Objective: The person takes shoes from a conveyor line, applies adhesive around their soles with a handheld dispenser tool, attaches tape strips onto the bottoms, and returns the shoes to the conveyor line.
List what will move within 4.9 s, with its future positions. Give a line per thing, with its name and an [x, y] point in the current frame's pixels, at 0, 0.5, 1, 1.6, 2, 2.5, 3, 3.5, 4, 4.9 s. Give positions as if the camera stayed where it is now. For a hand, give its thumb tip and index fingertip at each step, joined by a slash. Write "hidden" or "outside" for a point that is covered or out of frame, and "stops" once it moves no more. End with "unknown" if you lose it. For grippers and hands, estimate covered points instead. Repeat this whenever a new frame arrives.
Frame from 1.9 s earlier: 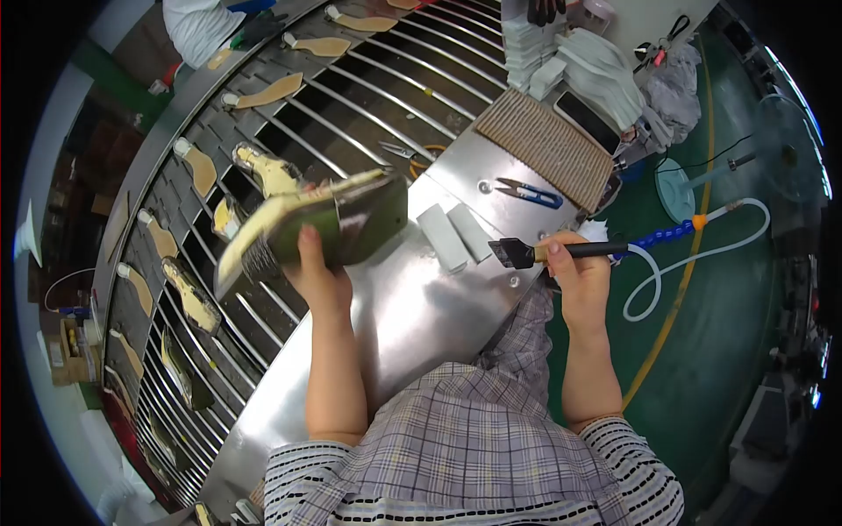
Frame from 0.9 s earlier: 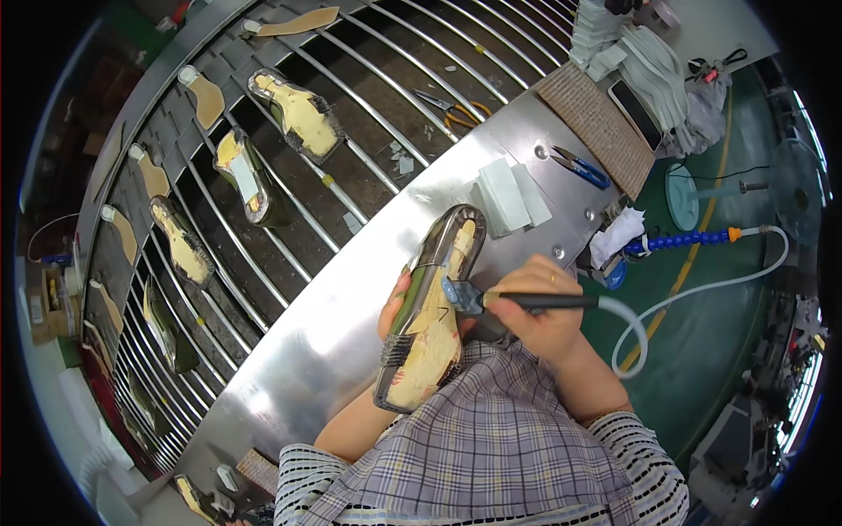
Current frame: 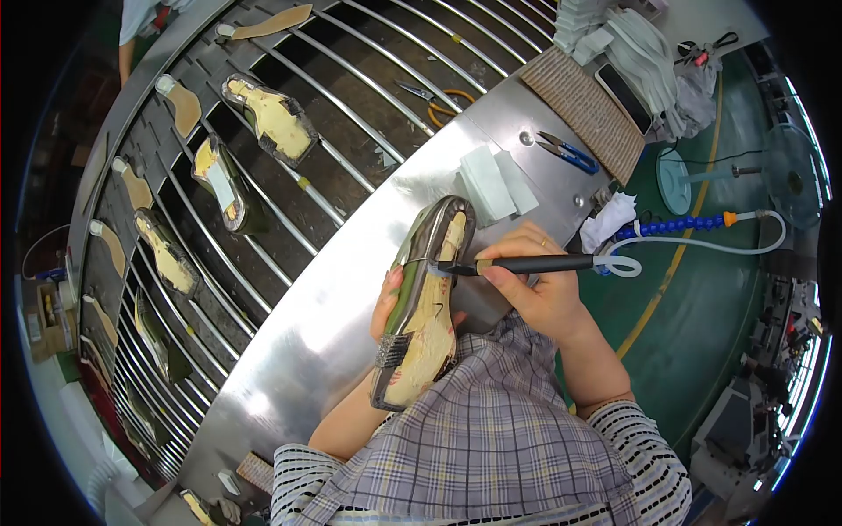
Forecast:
green and silver shoe: [422, 302] [428, 300] [434, 298] [441, 296] [446, 294] [469, 276] [474, 273] [479, 267] [478, 261] [459, 226]
black glue dispenser brush: [513, 266] [519, 260] [526, 259] [526, 318] [535, 329] [563, 309] [565, 323] [561, 357] [568, 344] [627, 225]
left hand: [450, 327]/[391, 273] [462, 325]/[401, 275] [466, 311]/[403, 279] [473, 314]/[408, 284] [478, 306]/[415, 268] [491, 270]/[440, 225] [499, 269]/[448, 225] [505, 259]/[454, 214] [507, 256]/[460, 197] [510, 247]/[492, 201]
right hand: [484, 272]/[491, 256] [493, 272]/[493, 268] [496, 263]/[506, 253] [490, 327]/[502, 304] [502, 338]/[511, 313] [519, 319]/[544, 288] [523, 341]/[541, 316] [518, 364]/[537, 332] [530, 355]/[539, 330] [593, 235]/[596, 219]

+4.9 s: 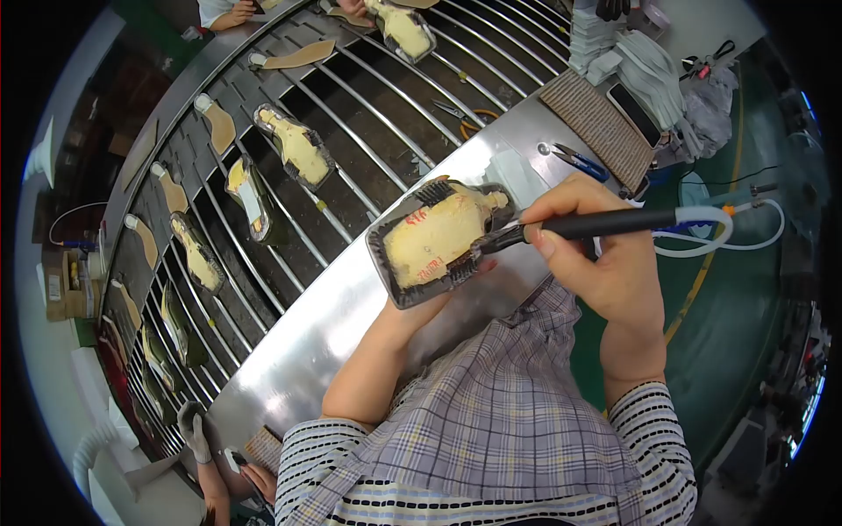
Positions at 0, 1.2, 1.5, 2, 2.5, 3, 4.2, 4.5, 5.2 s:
green and silver shoe: [437, 237] [510, 232] [513, 229] [523, 222] [523, 207] [521, 193] [530, 190] [528, 184] [543, 203]
black glue dispenser brush: [572, 227] [630, 240] [636, 244] [644, 224] [628, 261] [606, 303] [626, 267] [621, 299] [616, 215]
left hand: [483, 256]/[468, 215] [476, 235]/[495, 226] [481, 220]/[502, 221] [497, 210]/[518, 213] [488, 170]/[514, 188] [473, 144]/[512, 163] [481, 138]/[520, 146] [483, 130]/[514, 129] unknown
right hand: [537, 237]/[540, 223] [594, 243]/[612, 211] [598, 251]/[614, 219] [601, 237]/[625, 199] [590, 259]/[615, 229] [572, 296]/[593, 265] [590, 280]/[605, 242] [583, 304]/[600, 273] [606, 249]/[597, 240]

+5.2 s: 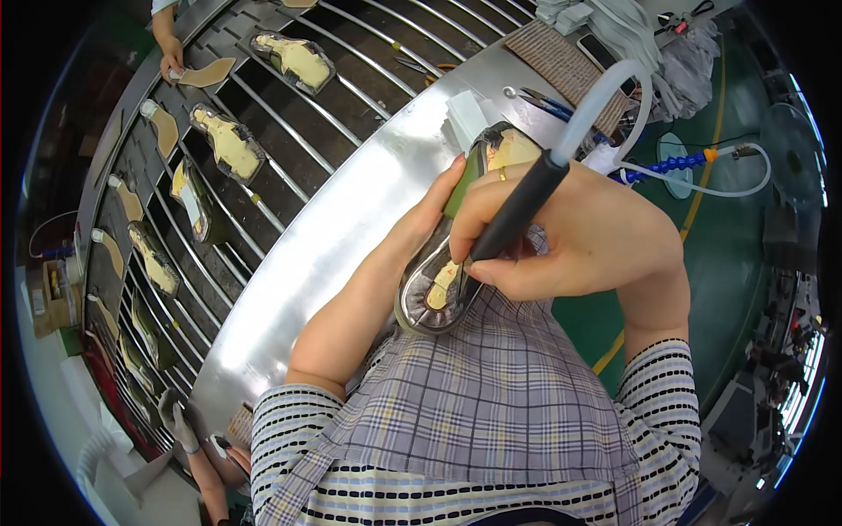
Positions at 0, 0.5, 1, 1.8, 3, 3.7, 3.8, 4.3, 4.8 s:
green and silver shoe: [453, 193] [467, 204] [457, 186] [384, 181] [446, 157] [300, 95] [292, 81] [252, 119] [252, 119]
black glue dispenser brush: [510, 221] [575, 110] [588, 137] [541, 94] [567, 168] [569, 141] [561, 153] [457, 203] [458, 203]
white tape strip: hidden hidden hidden [504, 123] [477, 181] [314, 102] [313, 92] [254, 121] [254, 121]
right hand: [490, 269]/[485, 252] [556, 105]/[553, 120] [554, 146]/[555, 132] [525, 93]/[524, 100] [524, 183]/[540, 166] [547, 141]/[551, 137] [533, 154]/[540, 147] [441, 204]/[435, 194] [444, 200]/[439, 197]

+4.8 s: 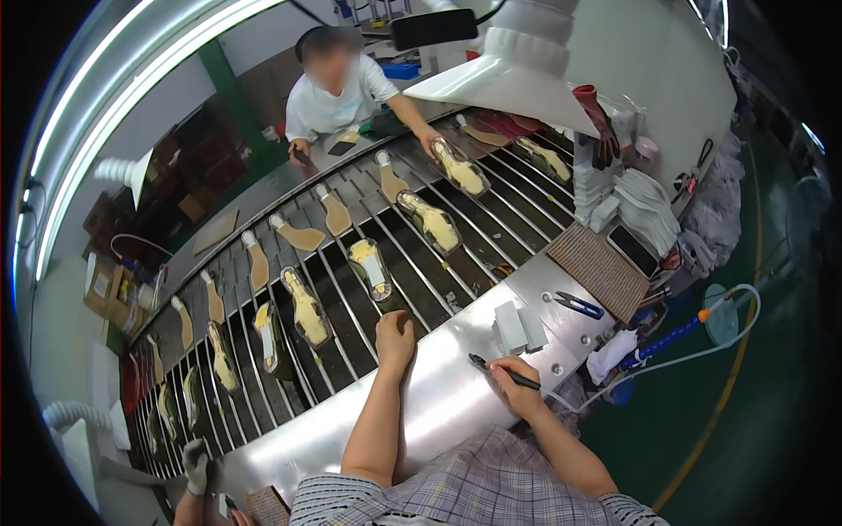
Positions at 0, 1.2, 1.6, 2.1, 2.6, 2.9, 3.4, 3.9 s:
black glue dispenser brush: [505, 372] [502, 375] [503, 376] [504, 373] [497, 385] stops
left hand: [408, 321]/[403, 313] [399, 310]/[394, 326] [407, 317]/[399, 316] [392, 311]/[401, 312] [405, 325]/[402, 333] [397, 326]/[396, 340] [416, 353]/[397, 337] [468, 449]/[462, 412]
right hand: [496, 369]/[493, 367] [488, 374]/[486, 369] [487, 373]/[485, 370] [489, 372]/[484, 366] [485, 379]/[481, 375] stops

